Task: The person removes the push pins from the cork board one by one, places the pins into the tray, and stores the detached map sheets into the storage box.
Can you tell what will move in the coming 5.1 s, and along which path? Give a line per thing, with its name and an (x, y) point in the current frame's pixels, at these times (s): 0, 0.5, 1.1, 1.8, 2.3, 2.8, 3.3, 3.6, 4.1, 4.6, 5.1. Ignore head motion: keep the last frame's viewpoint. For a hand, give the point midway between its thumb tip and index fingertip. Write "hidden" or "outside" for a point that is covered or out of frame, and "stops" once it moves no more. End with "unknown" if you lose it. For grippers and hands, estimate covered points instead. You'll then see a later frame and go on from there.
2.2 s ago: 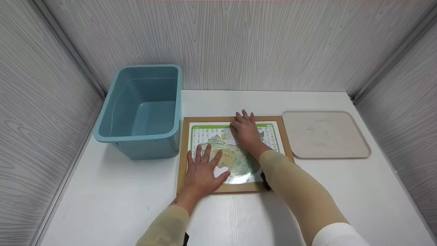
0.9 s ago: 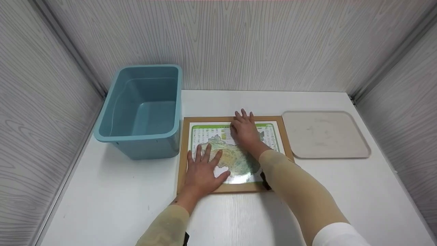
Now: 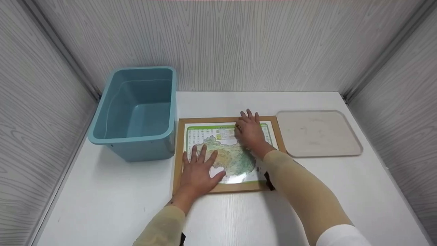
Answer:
right hand: (234, 124) (251, 122) (275, 121) (290, 126) (292, 127) (293, 129) (294, 128) (291, 126) (275, 129) (261, 133) (255, 136)

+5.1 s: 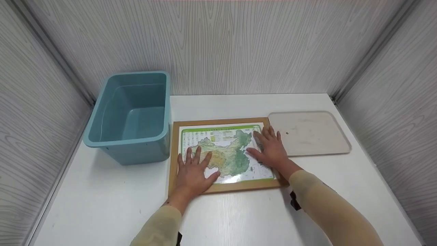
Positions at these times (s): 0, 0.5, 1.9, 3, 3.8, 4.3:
right hand: (248, 137) (247, 138) (247, 139) (248, 134) (255, 130) (254, 131)

